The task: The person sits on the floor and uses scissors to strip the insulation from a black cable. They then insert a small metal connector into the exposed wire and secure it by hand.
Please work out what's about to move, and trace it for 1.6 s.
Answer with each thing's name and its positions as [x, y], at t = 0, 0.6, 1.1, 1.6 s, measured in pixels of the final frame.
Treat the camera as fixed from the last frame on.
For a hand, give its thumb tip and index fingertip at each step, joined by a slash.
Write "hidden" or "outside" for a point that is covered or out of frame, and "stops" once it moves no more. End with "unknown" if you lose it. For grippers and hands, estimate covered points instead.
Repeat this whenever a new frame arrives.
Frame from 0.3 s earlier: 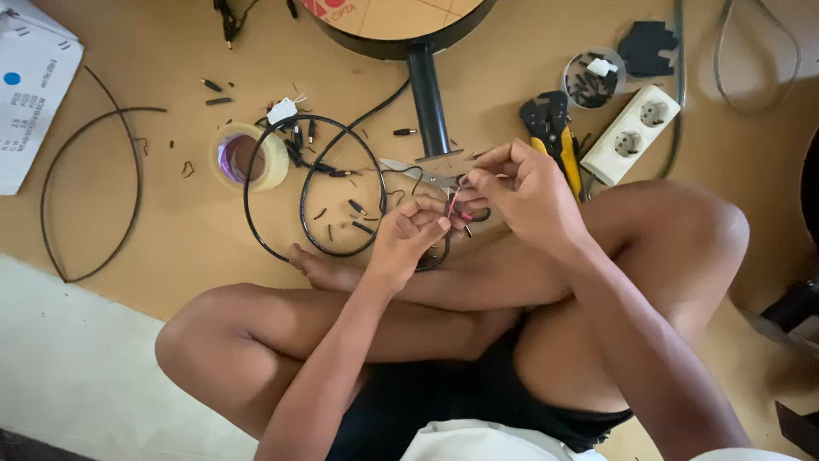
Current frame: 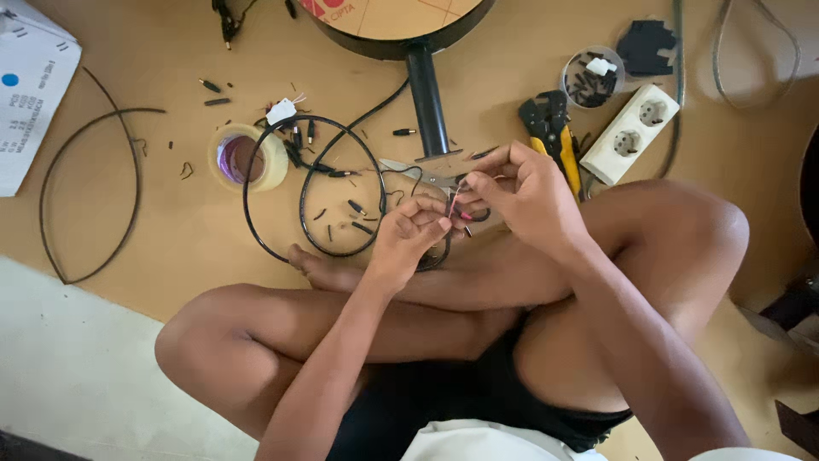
small connector: [462, 182] [456, 192] [453, 205] [450, 217]
right hand: [468, 178]/[472, 170] [465, 192]/[462, 176] [463, 207]/[456, 185] [454, 219]/[457, 212]

